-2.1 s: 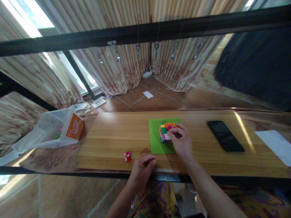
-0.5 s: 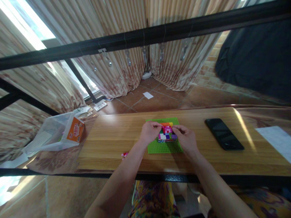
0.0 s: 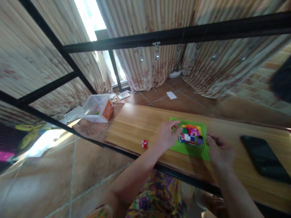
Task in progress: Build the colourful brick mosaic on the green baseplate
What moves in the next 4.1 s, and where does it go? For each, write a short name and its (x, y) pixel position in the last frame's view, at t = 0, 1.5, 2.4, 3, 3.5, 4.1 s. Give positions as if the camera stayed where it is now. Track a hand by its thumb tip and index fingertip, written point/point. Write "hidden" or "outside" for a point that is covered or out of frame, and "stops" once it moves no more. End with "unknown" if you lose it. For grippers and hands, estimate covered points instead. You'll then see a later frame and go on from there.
small pink brick: hidden hidden hidden (175, 137) (183, 130) (188, 130)
left hand: (179, 129)/(180, 124) (166, 144)/(168, 145) (166, 148)/(167, 149) (176, 137)/(179, 137) (182, 131)/(186, 131) (188, 133)/(190, 133)
right hand: (207, 136)/(207, 134) (177, 139)/(175, 141) (188, 130)/(188, 132) (198, 130)/(199, 132) (204, 142)/(203, 145) (190, 132)/(187, 131)

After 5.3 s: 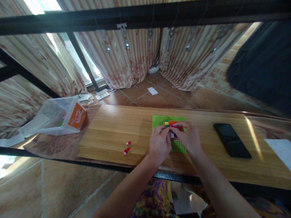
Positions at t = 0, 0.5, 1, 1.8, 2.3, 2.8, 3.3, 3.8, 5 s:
small pink brick: (127, 144) (127, 144) (127, 144) (140, 144) (153, 143) (169, 129) (168, 129) (168, 129) hidden
small red brick: (129, 142) (129, 142) (129, 142) hidden hidden hidden hidden hidden (169, 130)
left hand: (169, 133)/(171, 129) (161, 137)/(163, 129) (126, 159)/(123, 148) (139, 146)/(141, 141) (144, 147)/(146, 147) (132, 145)/(132, 147) (129, 150)/(130, 141) (139, 145)/(139, 138) (169, 131)/(171, 132)
right hand: (172, 127)/(172, 127) (173, 126)/(174, 124) (138, 148)/(134, 147) (141, 144)/(138, 145) (156, 143)/(152, 143) (172, 130)/(169, 133) (171, 130)/(169, 131) (171, 131)/(168, 132) (192, 137)/(189, 136)

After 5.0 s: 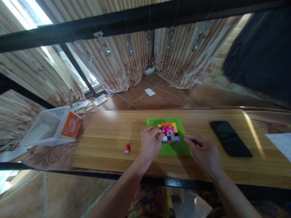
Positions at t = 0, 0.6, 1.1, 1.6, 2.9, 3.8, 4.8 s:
left hand: (163, 134)/(164, 134) (161, 134)/(164, 135) (162, 132)/(163, 134) (160, 133)/(161, 135) (127, 155)/(127, 141) (127, 151)/(128, 142) (127, 150)/(131, 147)
right hand: (186, 139)/(184, 138) (177, 130)/(175, 128) (176, 131)/(173, 128) (180, 132)/(177, 128) (172, 188)/(168, 181) (131, 148)/(129, 150) (134, 157)/(132, 158)

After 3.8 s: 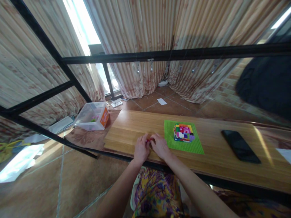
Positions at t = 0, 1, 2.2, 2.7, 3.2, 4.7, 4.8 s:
small red brick: (149, 141) hidden hidden (186, 125) (185, 125) hidden hidden
left hand: (148, 142)/(149, 135) (148, 141)/(151, 140) (149, 141)/(151, 140) (149, 141)/(151, 140) (149, 141)/(151, 140) (185, 123)/(186, 126) (185, 123)/(186, 126)
right hand: (152, 140)/(149, 142) (155, 146)/(153, 148) unknown

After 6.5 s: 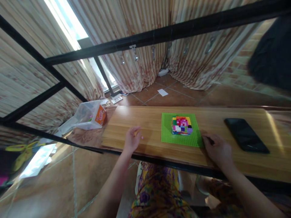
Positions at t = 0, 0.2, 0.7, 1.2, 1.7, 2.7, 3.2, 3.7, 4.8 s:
small pink brick: (140, 137) (140, 137) (146, 129) (179, 116) (180, 119) hidden hidden hidden hidden
small pink brick: (142, 137) (142, 137) (142, 137) (142, 137) (142, 137) (142, 137) (147, 133) (177, 118) (178, 118)
left hand: (140, 132)/(142, 128) (138, 140)/(141, 136) (146, 130)/(149, 131) (179, 116)/(181, 118) (180, 119)/(182, 119) (142, 137)/(143, 133) (147, 135)/(150, 135) (178, 117)/(180, 118) (179, 120)/(179, 117)

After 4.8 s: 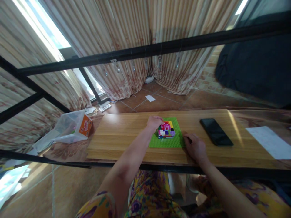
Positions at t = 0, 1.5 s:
green baseplate with brick mosaic: (165, 133) (153, 134)
left hand: (163, 125)/(163, 122) (150, 143)/(143, 120)

